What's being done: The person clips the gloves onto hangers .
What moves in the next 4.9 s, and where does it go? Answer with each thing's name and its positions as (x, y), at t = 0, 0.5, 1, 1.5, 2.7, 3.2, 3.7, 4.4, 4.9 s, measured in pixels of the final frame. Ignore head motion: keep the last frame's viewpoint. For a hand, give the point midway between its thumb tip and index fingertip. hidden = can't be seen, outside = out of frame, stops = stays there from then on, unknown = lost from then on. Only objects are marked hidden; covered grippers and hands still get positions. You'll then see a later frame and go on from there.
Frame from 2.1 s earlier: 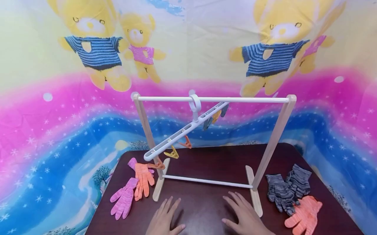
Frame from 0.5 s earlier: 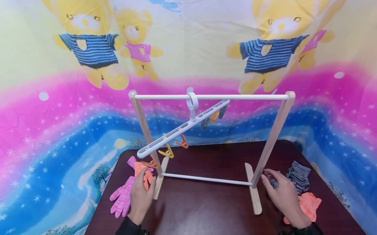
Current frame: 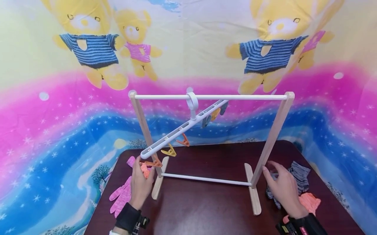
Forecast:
left hand: (148, 163) (151, 156) (153, 151) (158, 152) (157, 155) stops
right hand: (268, 165) (265, 162) (260, 163) (261, 162) (261, 164) (261, 163) (261, 163) (260, 161) (260, 159)

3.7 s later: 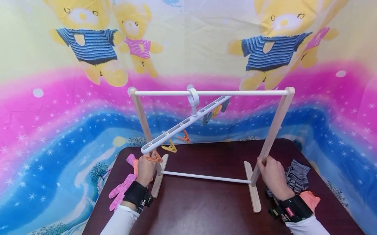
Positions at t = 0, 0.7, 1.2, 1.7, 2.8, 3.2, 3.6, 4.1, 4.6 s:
right hand: (262, 162) (261, 159) (261, 158) (261, 156) (260, 154) stops

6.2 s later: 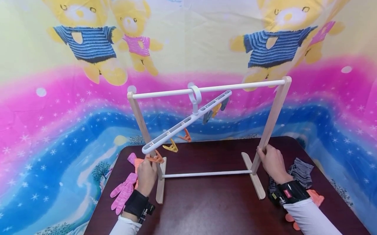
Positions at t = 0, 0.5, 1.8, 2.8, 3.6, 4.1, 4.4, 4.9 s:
left hand: (155, 159) (155, 158) (158, 161) (152, 169) (145, 177) (140, 181) (136, 183) (131, 186)
right hand: (262, 151) (262, 151) (261, 154) (264, 166) (245, 174) (232, 178) (226, 179) (218, 185)

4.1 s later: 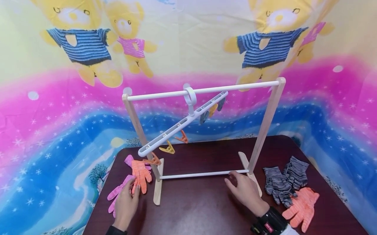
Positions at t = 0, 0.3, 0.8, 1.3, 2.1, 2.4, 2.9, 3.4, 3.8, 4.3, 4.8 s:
pink knit glove: (118, 192) (118, 192) (118, 192) (122, 190) (123, 190) (125, 190) (123, 187) (125, 182) (130, 180) (132, 178) (134, 177)
left hand: (137, 183) (133, 185) (128, 188) (129, 193) (124, 196) (122, 199) (119, 195) (122, 189) (128, 189) (131, 186) (134, 185)
right hand: (229, 178) (223, 179) (214, 185) (206, 192) (198, 195) (195, 195) (194, 192) (192, 190) (191, 188) (189, 185) (184, 181)

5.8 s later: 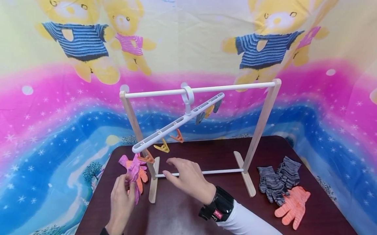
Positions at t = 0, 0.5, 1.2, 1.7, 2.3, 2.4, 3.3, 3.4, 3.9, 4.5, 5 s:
white hanger with colored clips: (184, 119) (184, 119) (184, 119) (184, 118) (190, 117) (194, 117) (208, 115) stops
pink knit glove: (134, 174) (136, 174) (137, 173) (137, 172) (138, 170) (139, 169) (142, 171) (142, 171) (142, 172) (145, 170) (149, 169)
left hand: (133, 182) (134, 181) (136, 179) (137, 179) (138, 178) (138, 179) (141, 181) (141, 180) (141, 181) (144, 179) (148, 178)
right hand: (166, 168) (160, 165) (150, 160) (147, 157) (150, 157) (153, 155) (164, 148) stops

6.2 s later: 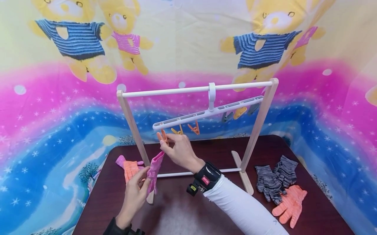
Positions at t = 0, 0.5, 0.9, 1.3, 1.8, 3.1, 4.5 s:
pink knit glove: (154, 170) (155, 171) (158, 168) (160, 167) (160, 166) stops
left hand: (153, 174) (154, 173) (158, 169) stops

